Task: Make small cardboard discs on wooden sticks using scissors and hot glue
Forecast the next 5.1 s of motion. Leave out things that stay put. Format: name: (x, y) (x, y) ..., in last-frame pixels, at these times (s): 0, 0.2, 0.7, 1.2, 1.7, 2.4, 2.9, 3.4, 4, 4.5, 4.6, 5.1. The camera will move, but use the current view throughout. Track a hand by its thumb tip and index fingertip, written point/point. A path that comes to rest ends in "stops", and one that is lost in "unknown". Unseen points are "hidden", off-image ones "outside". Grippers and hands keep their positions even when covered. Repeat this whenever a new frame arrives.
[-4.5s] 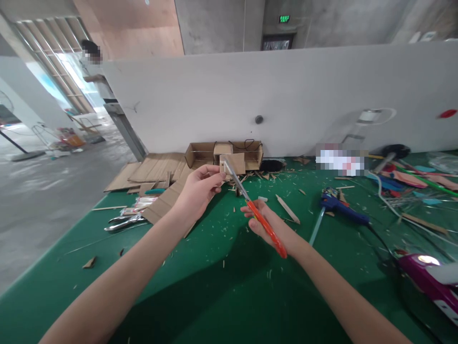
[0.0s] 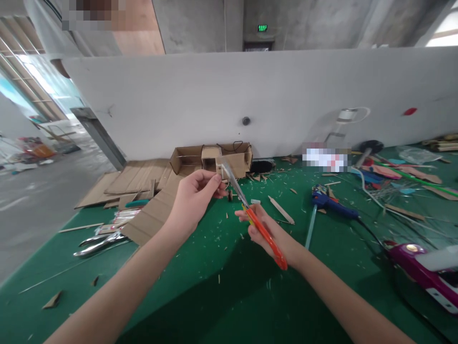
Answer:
right hand: (244, 229)/(241, 218) (245, 228)/(240, 217) (241, 232)/(240, 219) (243, 232)/(240, 219) (243, 231)/(242, 222) (241, 228)/(244, 223) (242, 232)/(248, 225) (243, 233)/(253, 229) (243, 228)/(254, 231) (245, 228)/(255, 233) (245, 230)/(252, 233) (247, 235)/(246, 229)

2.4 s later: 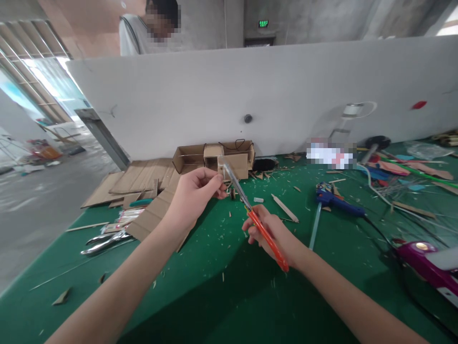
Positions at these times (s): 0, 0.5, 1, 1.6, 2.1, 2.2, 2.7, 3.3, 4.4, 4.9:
small trimmed cardboard piece: (223, 172) (222, 172) (223, 173) (225, 174) (223, 178) (222, 178) (222, 178) (223, 177) (227, 182) (228, 182)
right hand: (244, 226)/(247, 221) (245, 230)/(252, 223) (246, 232)/(256, 227) (247, 226)/(257, 229) (248, 226)/(258, 232) (249, 228)/(255, 231) (250, 234)/(249, 227) (250, 236)/(249, 233) (250, 234)/(247, 226) (246, 228)/(258, 234)

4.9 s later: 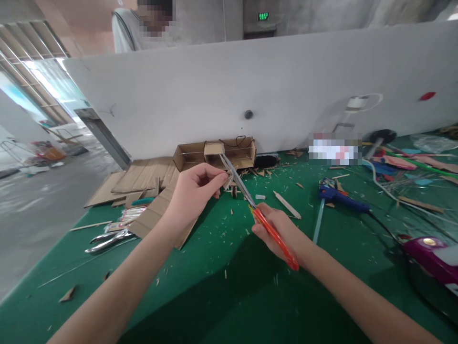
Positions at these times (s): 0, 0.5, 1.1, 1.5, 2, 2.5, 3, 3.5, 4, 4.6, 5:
scissors with orange and yellow handles: (255, 207) (259, 205) (264, 198) (267, 192) (262, 195) (266, 189) (267, 189) (270, 187) (266, 193) (259, 201) (259, 196)
small trimmed cardboard piece: (228, 179) (228, 180) (230, 235) (231, 232) (231, 232) (231, 232) (231, 232) (231, 232) (231, 232) hidden hidden
small cardboard scrap: hidden hidden hidden hidden hidden (237, 185) (237, 194) (237, 183) (232, 186) (234, 229) (237, 228)
left hand: (227, 176)/(225, 179) (227, 177)/(225, 179) (232, 233)/(234, 235) (231, 229)/(226, 223) (225, 206)/(225, 195) (237, 198)/(237, 192) (235, 194)/(239, 187) (238, 198)/(239, 188) (232, 197)/(243, 185) (223, 237)/(238, 227) (230, 238)/(248, 220)
right hand: (248, 225)/(260, 231) (250, 220)/(266, 224) (255, 208)/(258, 212) (256, 209)/(258, 211) (254, 208)/(256, 211) (260, 198)/(257, 206) (260, 197)/(257, 202) (262, 198)/(264, 207) (264, 202)/(279, 209) (260, 209)/(272, 214) (264, 207)/(269, 205)

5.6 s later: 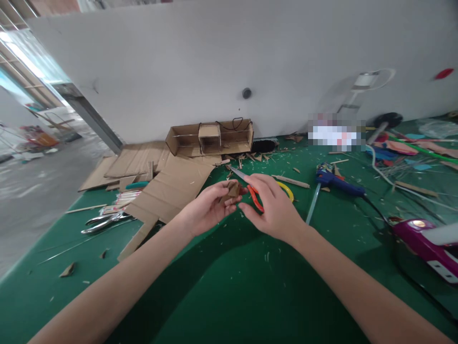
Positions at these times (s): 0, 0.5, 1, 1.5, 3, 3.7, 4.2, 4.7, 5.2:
small trimmed cardboard piece: (233, 200) (253, 184) (252, 186) (247, 190) (236, 215) stops
small cardboard scrap: (233, 191) (240, 194) (234, 189) (238, 196) (240, 218) (240, 216) (240, 217) (243, 213) (244, 213)
beige pen: (291, 182) (291, 182) (291, 182) (291, 182) (291, 182) (291, 182) (291, 182) (286, 179) (277, 187)
left hand: (230, 188)/(239, 184) (236, 188)/(241, 194) (235, 191)/(233, 184) (239, 200)/(238, 197) (227, 214)/(232, 218) (226, 213)/(231, 215) (232, 214)/(231, 217) (232, 214)/(234, 217) (233, 215)/(235, 216)
right hand: (247, 201)/(242, 179) (254, 192)/(253, 177) (251, 193)/(253, 181) (249, 196)/(246, 188) (244, 218)/(235, 222) (243, 215)/(236, 222) (244, 216)/(237, 224) (287, 178)/(284, 180) (280, 179)/(269, 170)

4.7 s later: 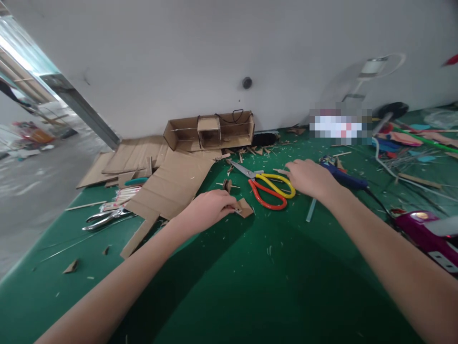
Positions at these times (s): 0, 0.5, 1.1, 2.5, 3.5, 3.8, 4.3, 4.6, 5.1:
beige pen: (288, 173) (280, 181) (267, 217) (257, 205) (289, 181) (267, 171) (270, 165) (272, 187) (272, 199)
translucent pen cap: hidden hidden hidden hidden hidden hidden (259, 164) (250, 184) (230, 185)
left hand: (234, 210)/(236, 212) (235, 210)/(237, 211) (232, 209)/(234, 213) (233, 208)/(236, 213) (234, 209)/(236, 212) (234, 208)/(237, 213) (232, 207)/(236, 209) (239, 198)/(238, 196) (235, 189)/(231, 189)
right hand: (288, 172)/(285, 174) (282, 173)/(270, 164) (250, 217)/(252, 217) (244, 206)/(245, 206) (274, 176)/(268, 176) (263, 172)/(257, 170) (262, 169)/(259, 162) (253, 188)/(259, 171) (254, 190)/(250, 189)

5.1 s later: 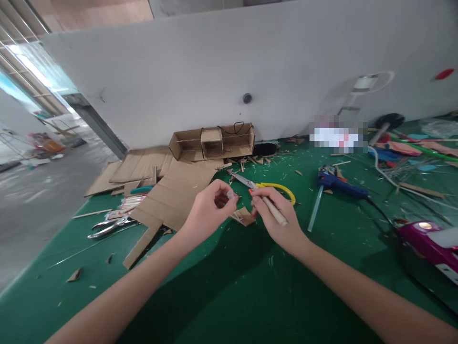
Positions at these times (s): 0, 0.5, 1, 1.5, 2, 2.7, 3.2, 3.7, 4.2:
scissors with orange and yellow handles: (255, 187) (255, 187) (255, 187) (255, 187) (255, 187) (255, 187) (255, 188) (260, 183) (275, 177)
small trimmed cardboard piece: (238, 216) (238, 216) (238, 216) (238, 216) (238, 216) (238, 216) (237, 216) (229, 216) (221, 215)
small cardboard scrap: (245, 218) (245, 218) (245, 218) (245, 218) (245, 218) (245, 218) (245, 218) (247, 215) (228, 181)
beige pen: (272, 208) (276, 204) (273, 210) (265, 212) (267, 210) (287, 177) (281, 176) stops
translucent pen cap: (231, 194) (238, 201) (229, 196) (231, 203) (243, 209) (276, 169) hidden hidden hidden
left hand: (236, 198)/(232, 198) (239, 205)/(235, 206) (232, 199)/(228, 199) (231, 205)/(230, 205) (235, 210)/(234, 213) (231, 210)/(235, 198) (228, 217)/(231, 217) (240, 216)/(236, 215) (233, 189)/(229, 193)
right hand: (255, 200)/(251, 198) (262, 195)/(261, 195) (261, 197)/(266, 201) (249, 207)/(254, 209) (249, 205)/(255, 210) (282, 180)/(281, 177) (268, 202)/(265, 193) (277, 202)/(274, 194) (264, 196)/(272, 197)

